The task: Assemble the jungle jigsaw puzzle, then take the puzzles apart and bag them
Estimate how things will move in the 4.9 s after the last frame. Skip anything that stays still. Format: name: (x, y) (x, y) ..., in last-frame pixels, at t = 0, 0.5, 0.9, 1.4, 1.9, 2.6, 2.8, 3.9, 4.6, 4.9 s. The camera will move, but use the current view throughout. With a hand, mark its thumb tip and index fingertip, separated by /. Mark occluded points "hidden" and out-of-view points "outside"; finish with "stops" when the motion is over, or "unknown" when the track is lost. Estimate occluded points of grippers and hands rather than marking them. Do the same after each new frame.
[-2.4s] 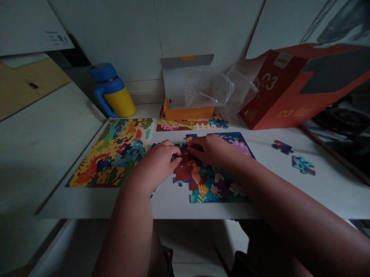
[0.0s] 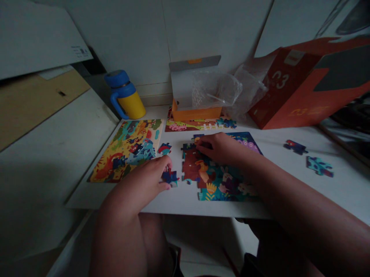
dark blue puzzle piece with teal corner: (170, 178) (196, 151) (207, 155) (206, 153) (205, 151) hidden hidden (206, 149) stops
navy and purple edge puzzle piece: hidden hidden hidden hidden hidden (254, 139) (252, 138) (213, 133) (208, 132) (202, 134)
left hand: (167, 183)/(171, 173) (191, 154)/(196, 147) (198, 161)/(200, 162) (197, 162)/(201, 164) (215, 184)/(211, 165) (237, 202)/(225, 165) (236, 197)/(226, 163) (237, 198)/(225, 164) (224, 191)/(220, 167) (185, 147)/(188, 147)
right hand: (200, 147)/(203, 150) (199, 157)/(198, 155) (220, 158)/(213, 153) (215, 160)/(215, 152) (215, 159)/(213, 154) (271, 145)/(268, 142) (256, 140)/(266, 142) (218, 132)/(216, 130) (213, 132)/(212, 129) (208, 133)/(206, 131)

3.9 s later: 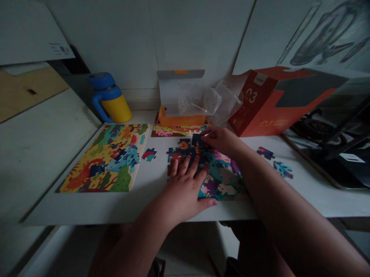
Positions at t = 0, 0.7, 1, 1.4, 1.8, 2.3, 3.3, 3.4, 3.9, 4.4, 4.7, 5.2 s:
navy and purple edge puzzle piece: (198, 140) (193, 139) (187, 141) (181, 141) (162, 138) (162, 141) (164, 143) stops
left hand: (217, 203)/(208, 170) (205, 196)/(203, 173) (169, 153)/(172, 153) (181, 144)/(182, 139) (165, 140)/(163, 135) (166, 143)/(166, 139) (146, 139)/(152, 139) (143, 146)/(149, 146) (152, 159)/(151, 153) (136, 158)/(138, 156) (102, 173)/(101, 167) (105, 178)/(101, 169)
right hand: (202, 139)/(201, 137) (197, 139)/(196, 136) (192, 140)/(191, 138) (189, 144)/(188, 142) (194, 143)/(193, 144) (193, 147)/(191, 147) (196, 144)/(195, 146) stops

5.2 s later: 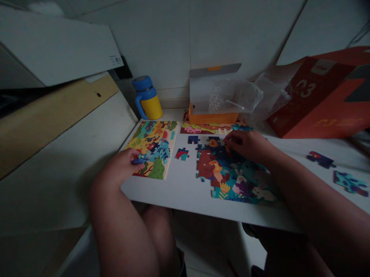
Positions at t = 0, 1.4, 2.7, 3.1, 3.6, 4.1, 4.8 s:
dark blue puzzle piece with orange patch: (139, 161) hidden (214, 152) (210, 136) (203, 138) stops
red and teal puzzle piece: (182, 154) (188, 161) hidden hidden hidden hidden hidden
left hand: (144, 165)/(140, 157) (188, 152)/(193, 155) (205, 155)/(203, 156) (203, 163)/(202, 159) (203, 163)/(202, 157) (202, 160)/(198, 149) (201, 159)/(194, 144)
right hand: (227, 142)/(227, 145) (226, 144)/(226, 146) (219, 151)/(224, 151) (216, 137)/(212, 133) (210, 135)/(204, 133) (204, 142)/(201, 134) (204, 143)/(202, 135)

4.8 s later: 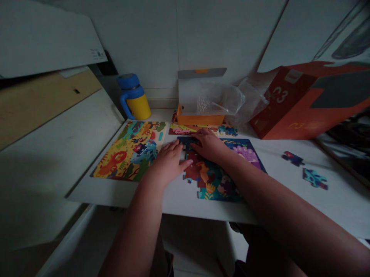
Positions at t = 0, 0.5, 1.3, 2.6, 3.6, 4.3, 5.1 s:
teal leaf-patterned puzzle piece: (315, 178) (315, 178) (315, 178) (315, 178) (315, 178) (313, 177) (311, 171)
left hand: (188, 161)/(182, 146) (181, 144)/(187, 135) (179, 143)/(181, 137) (183, 143)/(188, 143) (184, 141)/(187, 141) (182, 140)/(183, 140) (161, 128)/(165, 127)
right hand: (192, 144)/(190, 137) (192, 145)/(190, 136) (192, 145)/(190, 136) (191, 145)/(189, 136) (314, 168)/(319, 168) (312, 187)/(314, 180) (300, 176)/(303, 170)

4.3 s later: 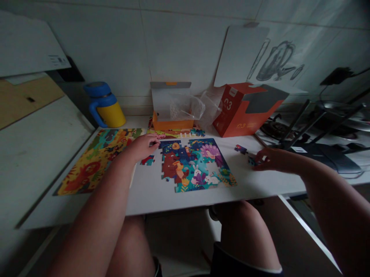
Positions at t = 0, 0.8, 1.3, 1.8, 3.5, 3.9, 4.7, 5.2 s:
teal leaf-patterned puzzle piece: (253, 162) (251, 157) (194, 144) (191, 148) (193, 151) stops
red and navy puzzle piece: hidden hidden hidden hidden (112, 157) (140, 161) (155, 175) (156, 175)
left hand: (159, 144)/(160, 145) (138, 135)/(141, 134) (131, 150)/(117, 156) (125, 159)/(115, 158) (119, 163)/(112, 158) (144, 160)/(142, 157) (159, 171)/(160, 169) (161, 176)/(159, 168)
right hand: (254, 169)/(256, 163) (247, 162)/(248, 158) (193, 150)/(194, 143) (190, 145)/(191, 145) (195, 150)/(206, 153) stops

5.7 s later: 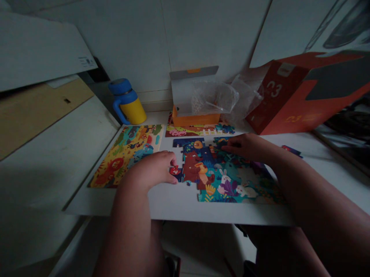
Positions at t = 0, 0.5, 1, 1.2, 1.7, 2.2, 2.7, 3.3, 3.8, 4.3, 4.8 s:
red and navy puzzle piece: (176, 172) (174, 173) (171, 161) (173, 159) (177, 161) stops
red and teal puzzle piece: hidden hidden hidden hidden hidden hidden (165, 150) (163, 151) (166, 153) (176, 178) (176, 177)
left hand: (175, 182)/(175, 169) (175, 183)/(174, 170) (171, 164)/(170, 157) (172, 163)/(173, 156) (179, 162)/(179, 158) (182, 161)/(181, 159) (162, 152)/(164, 146) (162, 155)/(162, 150) (164, 152)/(163, 150) (177, 174)/(175, 168) (177, 173)/(172, 169)

